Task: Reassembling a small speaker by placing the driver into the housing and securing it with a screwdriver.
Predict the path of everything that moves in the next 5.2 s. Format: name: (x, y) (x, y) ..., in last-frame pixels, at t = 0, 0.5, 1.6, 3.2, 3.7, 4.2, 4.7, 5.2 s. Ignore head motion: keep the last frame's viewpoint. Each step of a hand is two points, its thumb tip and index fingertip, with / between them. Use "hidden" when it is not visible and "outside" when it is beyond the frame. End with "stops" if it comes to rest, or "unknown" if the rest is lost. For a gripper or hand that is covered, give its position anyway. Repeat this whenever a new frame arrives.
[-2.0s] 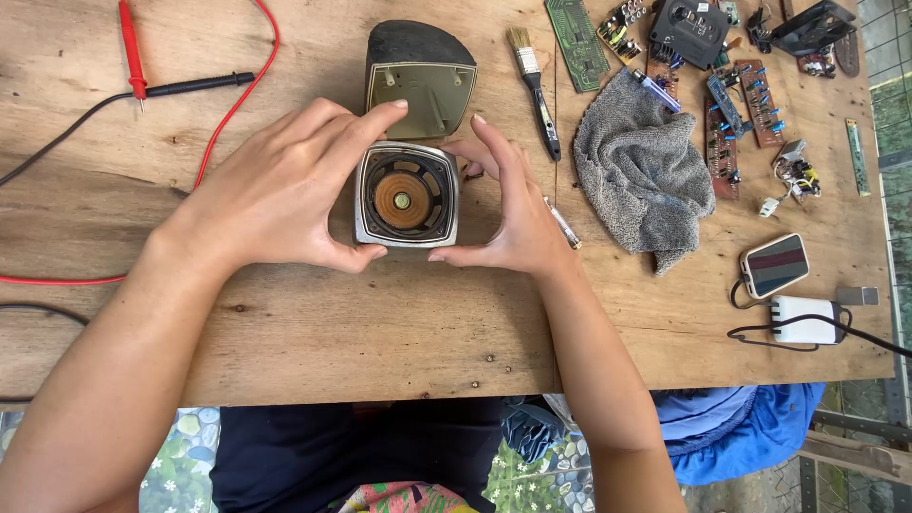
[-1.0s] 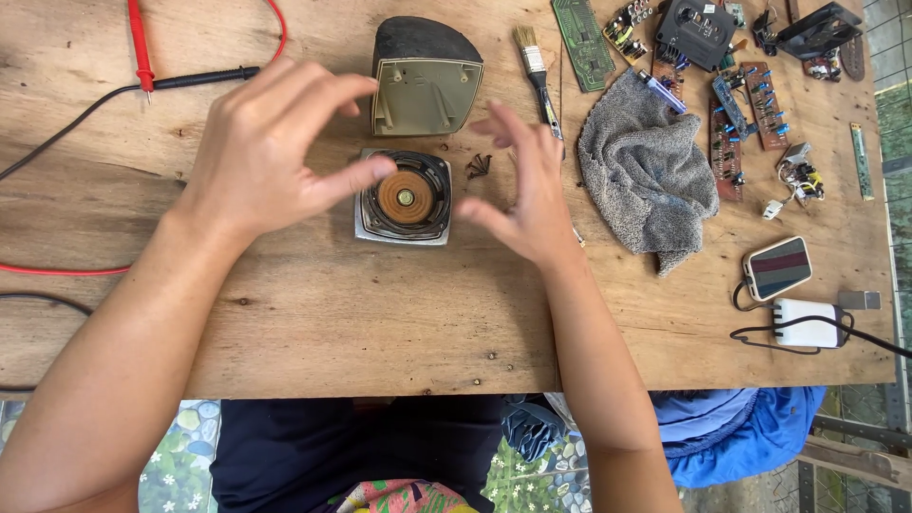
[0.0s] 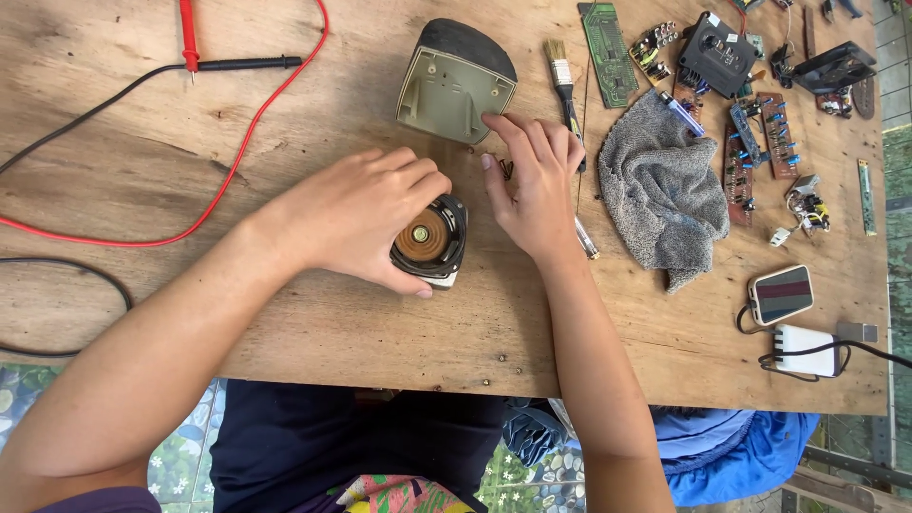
dark speaker housing with beige interior: (456, 83) (457, 86) (385, 104) hidden hidden (405, 107) (414, 106) (403, 103)
left hand: (428, 297)/(431, 198) (416, 124)/(407, 60) (401, 203)/(374, 17) unknown
right hand: (488, 157)/(485, 121) (475, 163)/(505, 101) (440, 317)/(440, 178) (594, 220)/(570, 124) (583, 218)/(563, 124) (579, 217)/(561, 122) (578, 216)/(556, 122) (577, 214)/(553, 125)

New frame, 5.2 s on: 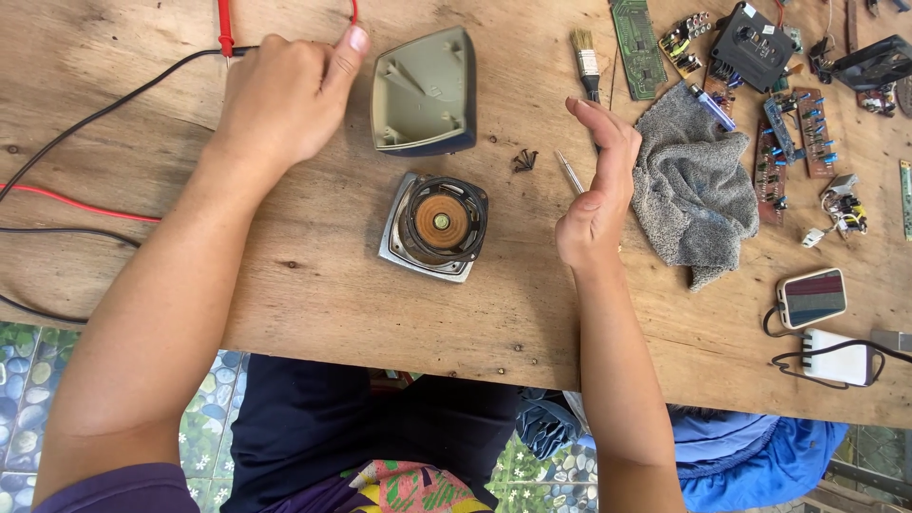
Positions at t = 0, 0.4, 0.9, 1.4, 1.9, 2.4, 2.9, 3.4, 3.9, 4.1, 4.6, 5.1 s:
dark speaker housing with beige interior: (425, 91) (445, 93) (456, 95) (429, 92) (409, 87) (416, 91) (425, 91) (430, 94) (470, 96) (475, 96) (429, 93) (438, 93)
left hand: (363, 33)/(326, 107) (390, 62)/(362, 108) (392, 50)/(375, 82) outside/(322, 47) outside/(327, 58) outside/(337, 52) (343, 6)/(324, 67) (396, 61)/(358, 101) (413, 90)/(397, 96) (421, 89)/(404, 99) (277, 10)/(329, 55) (284, 18)/(334, 60)

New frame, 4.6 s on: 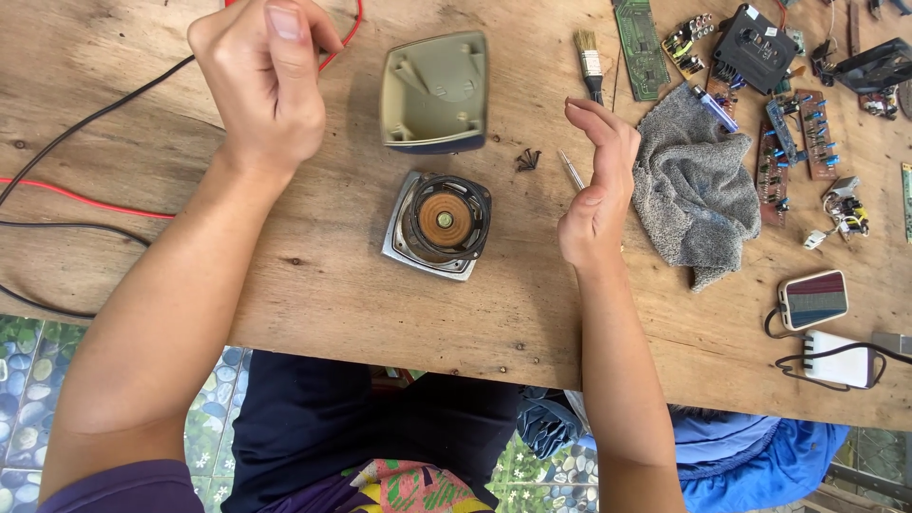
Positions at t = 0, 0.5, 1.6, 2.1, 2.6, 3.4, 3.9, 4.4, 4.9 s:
dark speaker housing with beige interior: (435, 93) (444, 93) (497, 103) (498, 105) (415, 95) (408, 95) (414, 100) (417, 98) (476, 109)
left hand: (286, 10)/(336, 55) (292, 17)/(340, 59) (379, 29)/(356, 76) (375, 24)/(367, 70) (359, 21)/(340, 32) (354, 24)/(344, 11) (371, 34)/(369, 22) (369, 33)/(367, 26) (441, 123)/(430, 74)
right hand: (600, 194)/(566, 117) (598, 192)/(566, 117) (599, 190)/(566, 117) (547, 207)/(517, 118) (591, 194)/(592, 97) (607, 173)/(599, 92) (594, 170)/(593, 95) (572, 174)/(569, 104) (498, 176)/(526, 108)

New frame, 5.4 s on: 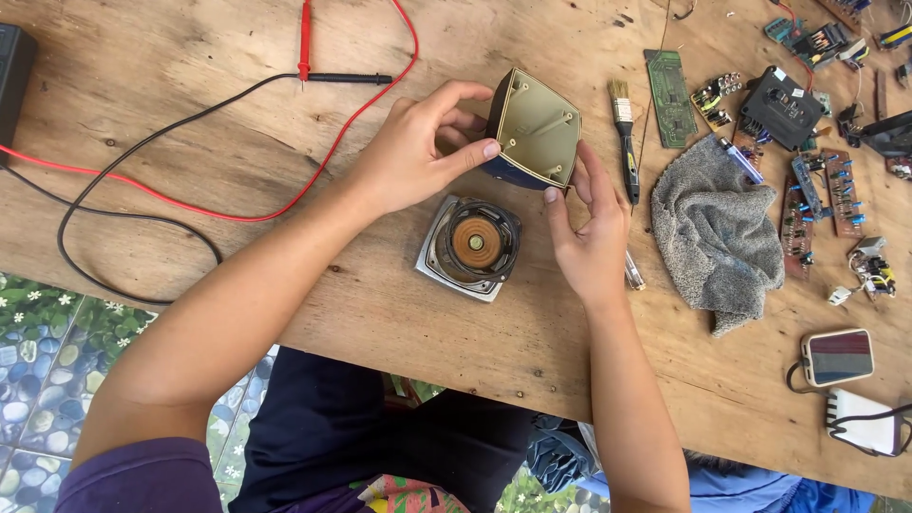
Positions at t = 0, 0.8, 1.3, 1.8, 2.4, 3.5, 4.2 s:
dark speaker housing with beige interior: (533, 131) (485, 121) (490, 122) (473, 117) (524, 128) (493, 122) (512, 126)
left hand: (499, 150)/(495, 99) (425, 52)/(409, 4) (419, 47)/(413, 9) (430, 59)/(423, 45) (460, 87)/(464, 48) (434, 63)/(432, 23) (434, 66)/(442, 50)
right hand: (550, 190)/(580, 143) (564, 188)/(584, 148) (589, 187)/(593, 150) (590, 187)/(592, 150) (590, 187)/(590, 150) (599, 189)/(598, 150) (583, 205)/(596, 143)

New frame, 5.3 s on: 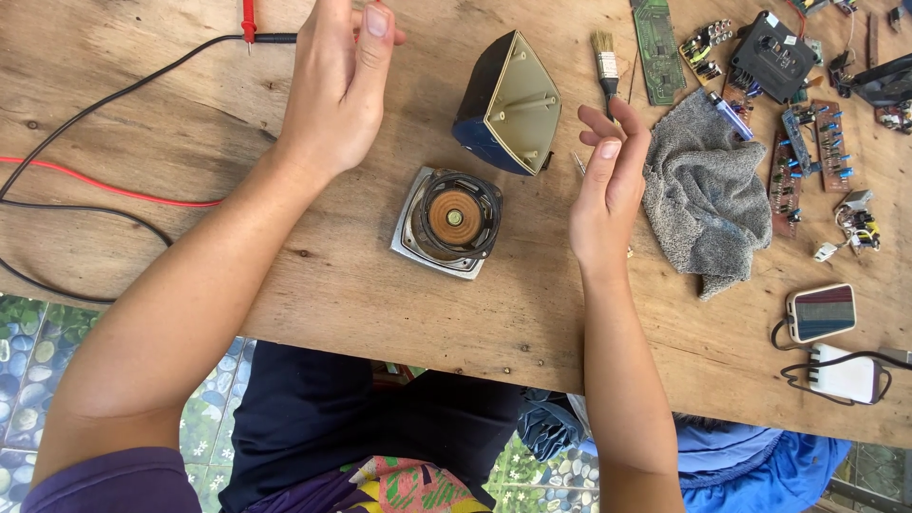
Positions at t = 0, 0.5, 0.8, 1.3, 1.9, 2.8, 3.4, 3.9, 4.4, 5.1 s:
dark speaker housing with beige interior: (507, 105) (418, 67) (441, 80) (419, 68) (418, 69) (499, 113) (474, 97) (454, 84) (509, 125) (403, 67)
left hand: (380, 15)/(385, 0) (362, 3)/(367, 27) (361, 4)/(367, 22) (363, 1)/(360, 15) outside (357, 3)/outside unknown
right hand: (613, 142)/(611, 109) (593, 153)/(590, 107) (590, 153)/(586, 108) (590, 151)/(585, 110) (591, 152)/(585, 111) (605, 149)/(598, 111) (583, 160)/(576, 106) (594, 149)/(584, 109) (595, 141)/(590, 116) (564, 172)/(571, 106)

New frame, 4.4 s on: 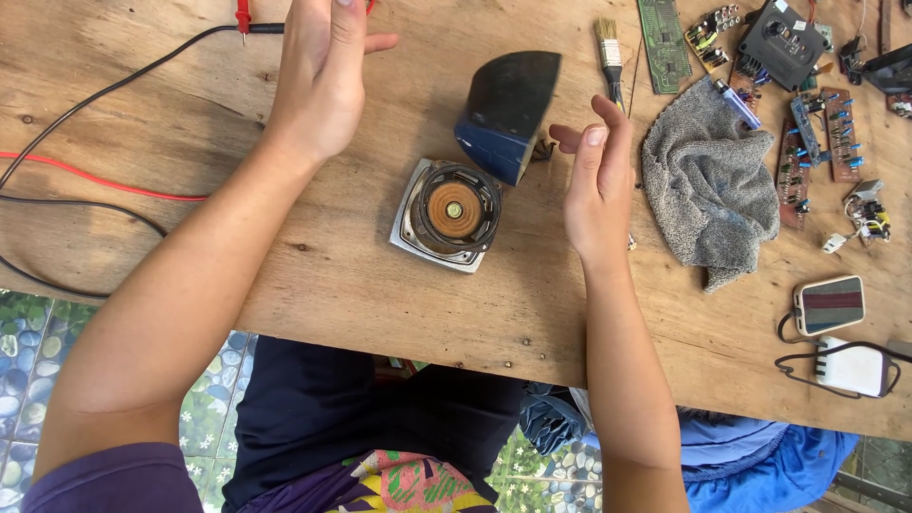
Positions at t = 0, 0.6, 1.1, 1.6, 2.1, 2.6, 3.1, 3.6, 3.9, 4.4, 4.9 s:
dark speaker housing with beige interior: (507, 114) (399, 55) (451, 72) (401, 57) (429, 65) (502, 112) (449, 72) (443, 72) (449, 74) (502, 115) (443, 73)
left hand: outside outside outside/(327, 11) outside/(318, 19) outside outside outside outside outside outside outside
right hand: (596, 130)/(591, 104) (563, 162)/(571, 94) (589, 147)/(589, 94) (588, 148)/(586, 96) (590, 148)/(589, 94) (605, 141)/(600, 95) stops

